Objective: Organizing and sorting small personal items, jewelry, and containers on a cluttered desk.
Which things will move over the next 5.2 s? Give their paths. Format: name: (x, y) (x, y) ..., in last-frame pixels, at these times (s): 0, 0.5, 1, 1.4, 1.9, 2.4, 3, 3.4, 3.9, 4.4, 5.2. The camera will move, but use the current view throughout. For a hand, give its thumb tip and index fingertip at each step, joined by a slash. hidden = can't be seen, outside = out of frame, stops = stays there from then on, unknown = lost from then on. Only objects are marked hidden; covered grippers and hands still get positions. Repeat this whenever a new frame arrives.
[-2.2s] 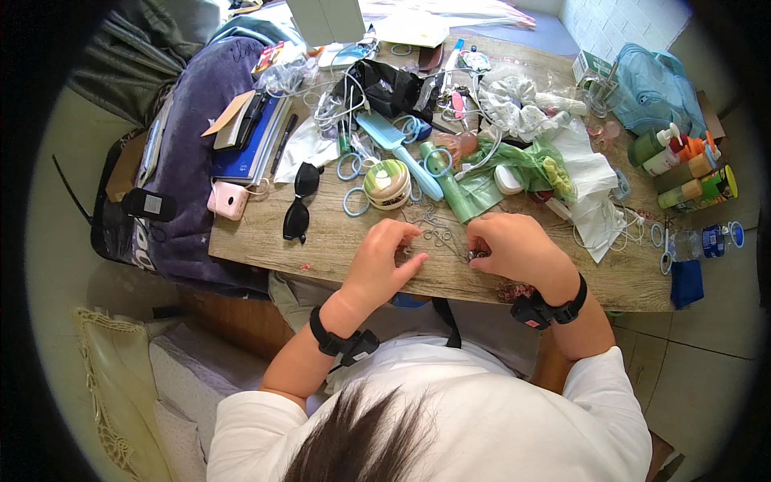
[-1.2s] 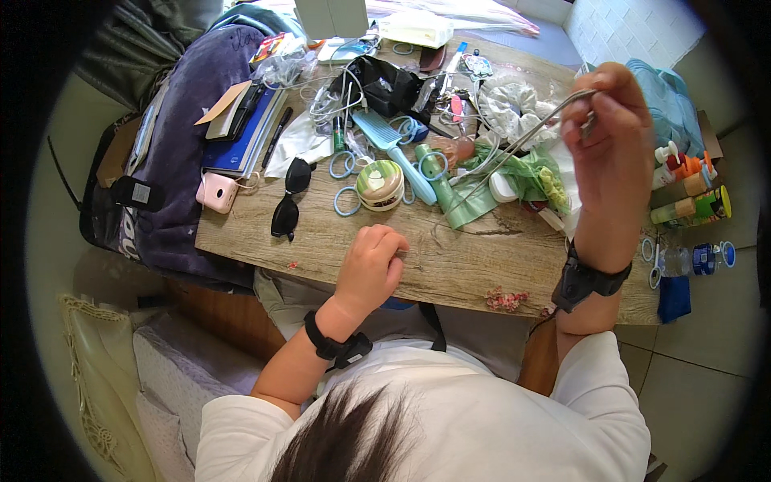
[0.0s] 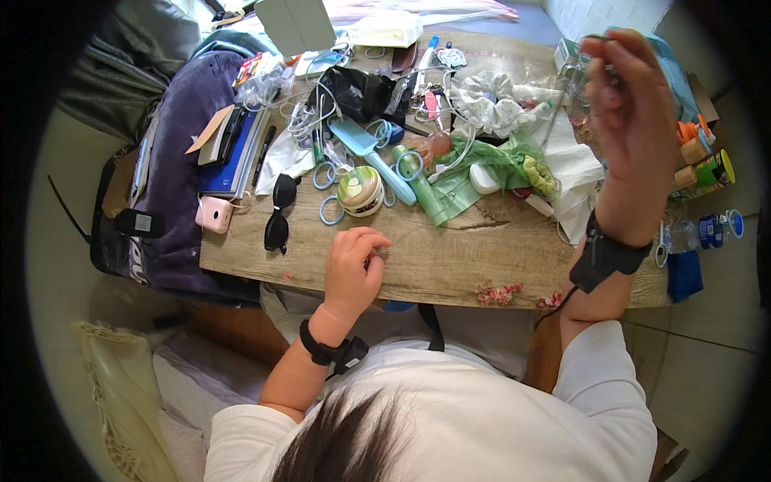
thick silver chain necklace: (561, 102) (406, 171) (374, 184) (323, 181) (348, 211) (325, 209) (379, 186) (375, 202) (385, 224) (369, 220) (344, 239)
left hand: (368, 256)/(380, 247) (419, 258)/(440, 207) (381, 232)/(355, 156) (285, 245)/(299, 154) (274, 281)/(325, 167) (257, 241)/(274, 174) (363, 240)/(369, 207) (371, 213)/(367, 174) (366, 211)/(395, 199) (349, 204)/(375, 188) (325, 225)/(350, 214)
right hand: (612, 53)/(599, 36) (427, 169)/(426, 164) (427, 206)/(418, 198) (415, 201)/(399, 181) (405, 233)/(384, 233) (409, 222)/(399, 234) (389, 169)/(386, 181) (378, 201)/(375, 197) (385, 201)/(383, 191) (393, 222)/(386, 210) (399, 204)/(377, 197)

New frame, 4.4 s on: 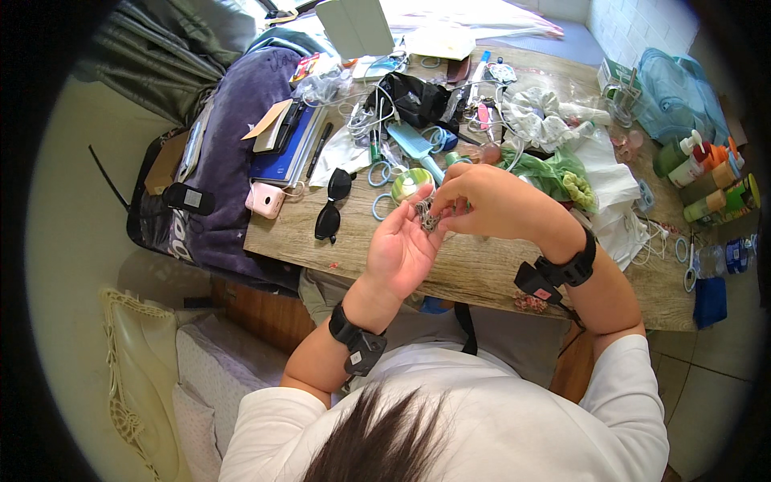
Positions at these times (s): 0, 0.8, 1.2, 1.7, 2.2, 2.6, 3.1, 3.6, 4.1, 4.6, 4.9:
thick silver chain necklace: (426, 216) (398, 232) (379, 218) (376, 202) (410, 198) (410, 198) hidden hidden hidden hidden hidden
thin necklace with small pendant: (410, 254) (410, 254) (410, 254) (410, 254) (410, 254) (410, 254) (406, 254) (394, 249) (399, 226) stops
left hand: (406, 201)/(432, 188) (380, 218)/(405, 211) (369, 216)/(383, 198) (355, 190)/(376, 182) (368, 167)/(396, 165) (377, 180)/(385, 171) (415, 259)/(411, 246) (405, 247)/(404, 245) (389, 218)/(401, 215) stops
right hand: (447, 221)/(442, 209) (452, 206)/(432, 197) (443, 209)/(417, 202) (441, 206)/(423, 186) (441, 205)/(421, 185) (443, 209)/(423, 190) (477, 203)/(469, 195) (465, 218)/(458, 210) (437, 238)/(427, 237) (440, 188)/(449, 199) (444, 172)/(450, 189)

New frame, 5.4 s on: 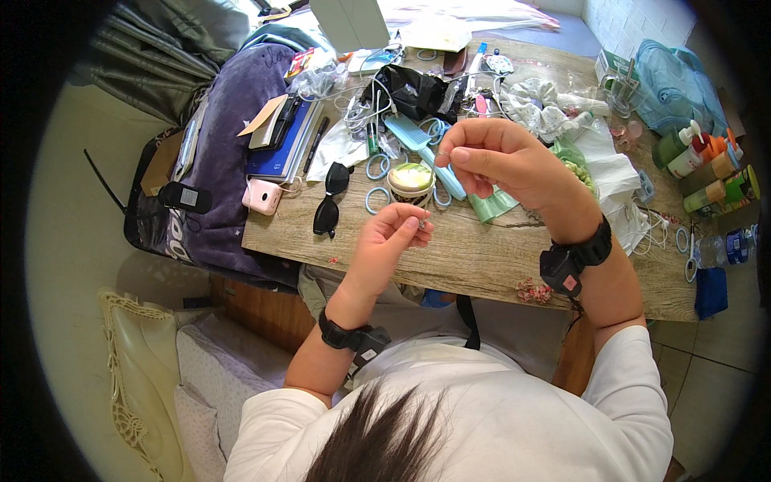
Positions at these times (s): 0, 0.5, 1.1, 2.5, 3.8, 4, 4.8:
thin necklace with small pendant: (423, 222) (447, 211) (427, 226) hidden hidden hidden hidden
round green zippered case: (411, 183) (411, 183) (411, 183) (412, 187) (414, 193) (413, 193) (411, 200)
left hand: (413, 218)/(425, 214) (420, 198)/(450, 190) (410, 212)/(438, 203) (363, 166)/(397, 164) (421, 217)/(410, 191) (419, 218)/(408, 191) (421, 225)/(405, 200)
right hand: (454, 152)/(444, 166) (447, 161)/(435, 170) (444, 209)/(433, 204) (434, 226)/(424, 189) (460, 222)/(443, 207) (458, 228)/(441, 208) (442, 203)/(442, 184)

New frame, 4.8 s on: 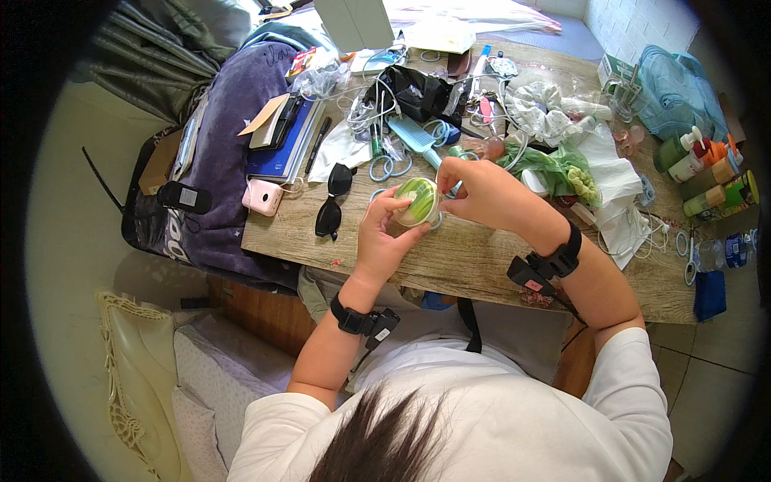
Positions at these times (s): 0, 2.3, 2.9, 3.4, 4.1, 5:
round green zippered case: (416, 202) (434, 222) (424, 209) (444, 195) (447, 184) (481, 143)
left hand: (425, 228)/(409, 202) (423, 231)/(416, 203) (419, 216)/(407, 195) (406, 201)/(411, 191) (417, 197)/(412, 196) (472, 187)/(466, 178)
right hand: (447, 206)/(447, 187) (475, 215)/(475, 206) (457, 227)/(459, 218) (462, 178)/(448, 184) (463, 169)/(454, 173) (485, 151)/(487, 144)

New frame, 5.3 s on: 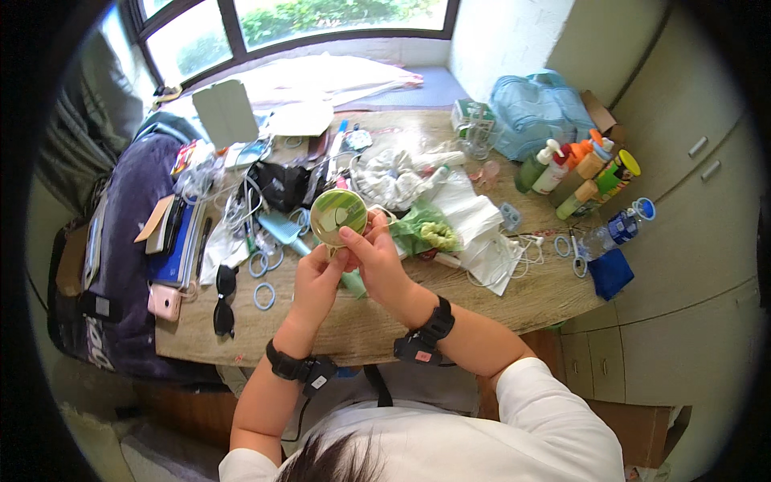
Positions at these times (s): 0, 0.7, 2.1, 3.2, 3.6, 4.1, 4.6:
round green zippered case: (339, 217) (357, 215) (488, 98) (474, 104) stops
left hand: (342, 248)/(353, 249) (324, 219)/(330, 225) (348, 240)/(359, 253) (341, 233)/(345, 252) (344, 237)/(334, 256) (357, 240)/(343, 258) (329, 211)/(328, 198)
right hand: (345, 229)/(351, 216) (357, 224)/(364, 186) (480, 107)/(494, 99) (439, 67)/(437, 74) (414, 191)/(435, 209) (377, 253)/(400, 263) (371, 250)/(395, 259)

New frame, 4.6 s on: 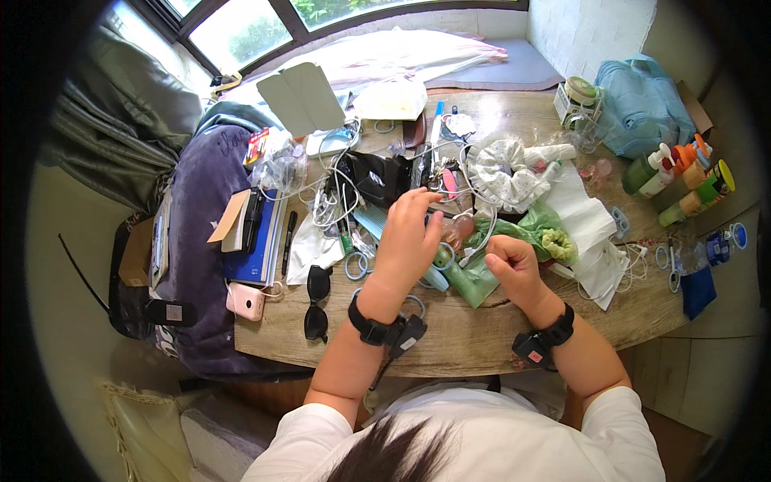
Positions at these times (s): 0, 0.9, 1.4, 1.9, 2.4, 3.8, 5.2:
roll of black trash bags: (390, 176) (377, 176) (433, 139) (527, 217) (401, 111) (447, 175) (400, 179)
left hand: (437, 211)/(435, 195) (427, 190)/(413, 169) (416, 172)/(409, 147) (433, 257)/(423, 216) (381, 169)/(350, 141) (487, 263)/(360, 121) (430, 237)/(321, 127)
right hand: (485, 257)/(508, 267) (484, 258)/(507, 267) (490, 253)/(508, 262) (527, 202)/(523, 195) (482, 171)/(467, 140) (458, 192)/(451, 131) (493, 179)/(454, 125)

